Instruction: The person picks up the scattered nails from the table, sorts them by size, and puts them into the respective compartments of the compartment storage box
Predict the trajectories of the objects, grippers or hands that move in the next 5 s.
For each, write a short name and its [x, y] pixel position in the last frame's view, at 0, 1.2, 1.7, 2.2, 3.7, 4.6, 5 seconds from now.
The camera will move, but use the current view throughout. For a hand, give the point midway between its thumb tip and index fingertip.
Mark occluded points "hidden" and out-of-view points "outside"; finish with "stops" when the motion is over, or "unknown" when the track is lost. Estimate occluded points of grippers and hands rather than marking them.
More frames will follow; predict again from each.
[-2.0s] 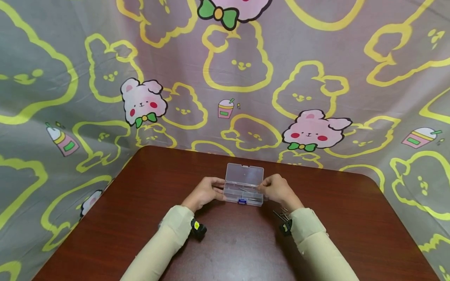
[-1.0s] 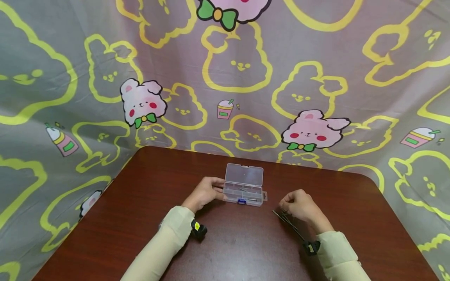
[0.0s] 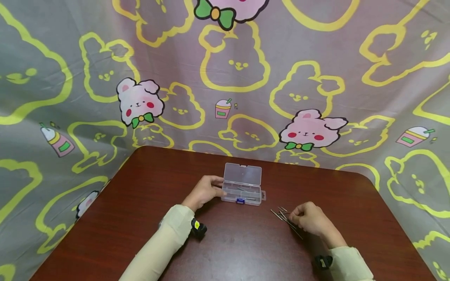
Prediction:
long metal nail: [290, 224] [290, 224] [291, 225] [291, 223] [278, 206] [269, 200] [265, 198]
right hand: [291, 220] [294, 228] [295, 229] [296, 227] [280, 210] [271, 203] [267, 200]

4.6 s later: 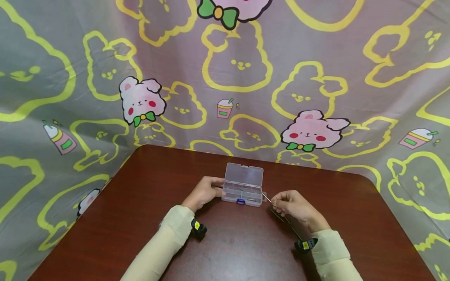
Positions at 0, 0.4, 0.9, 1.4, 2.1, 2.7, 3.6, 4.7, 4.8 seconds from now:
long metal nail: [270, 201] [266, 198] [261, 194] [256, 191] [254, 187] [250, 186] [244, 185] [243, 186] hidden
right hand: [272, 204] [268, 200] [265, 199] [263, 197] [261, 196] [258, 193] [254, 191] stops

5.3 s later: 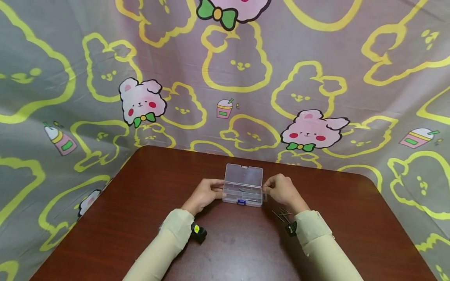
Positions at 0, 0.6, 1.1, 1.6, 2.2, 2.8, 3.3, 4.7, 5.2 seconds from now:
short metal nail: hidden hidden hidden hidden [283, 215] [283, 215] [283, 212] [268, 198] [262, 195]
right hand: [264, 190] [268, 198] [273, 203] [280, 211] [286, 217] [287, 220] [286, 216] [270, 200] [265, 199]

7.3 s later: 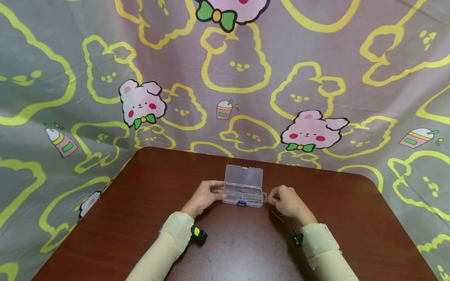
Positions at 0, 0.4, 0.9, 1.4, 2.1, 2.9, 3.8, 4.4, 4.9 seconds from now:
short metal nail: hidden hidden hidden [284, 210] [284, 210] [286, 211] [281, 204] [273, 201] [268, 197]
right hand: [270, 202] [275, 206] [281, 211] [286, 216] [290, 218] [292, 214] [285, 206] [277, 203] [271, 201]

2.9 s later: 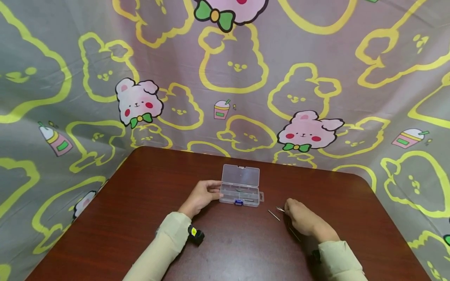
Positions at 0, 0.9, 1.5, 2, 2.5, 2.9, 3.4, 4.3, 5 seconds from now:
short metal nail: [282, 210] [278, 203] [270, 200] [264, 197] [259, 194] [255, 194] [252, 194] [249, 195] [249, 198]
right hand: [288, 213] [282, 205] [274, 202] [267, 200] [262, 198] [259, 198] [256, 197] stops

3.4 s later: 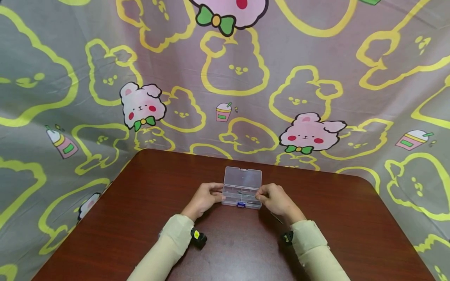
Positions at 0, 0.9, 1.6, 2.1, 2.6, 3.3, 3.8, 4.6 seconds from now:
right hand: [258, 199] [255, 199] [256, 198] [262, 200] [270, 204] [276, 214] [278, 222] [285, 217]

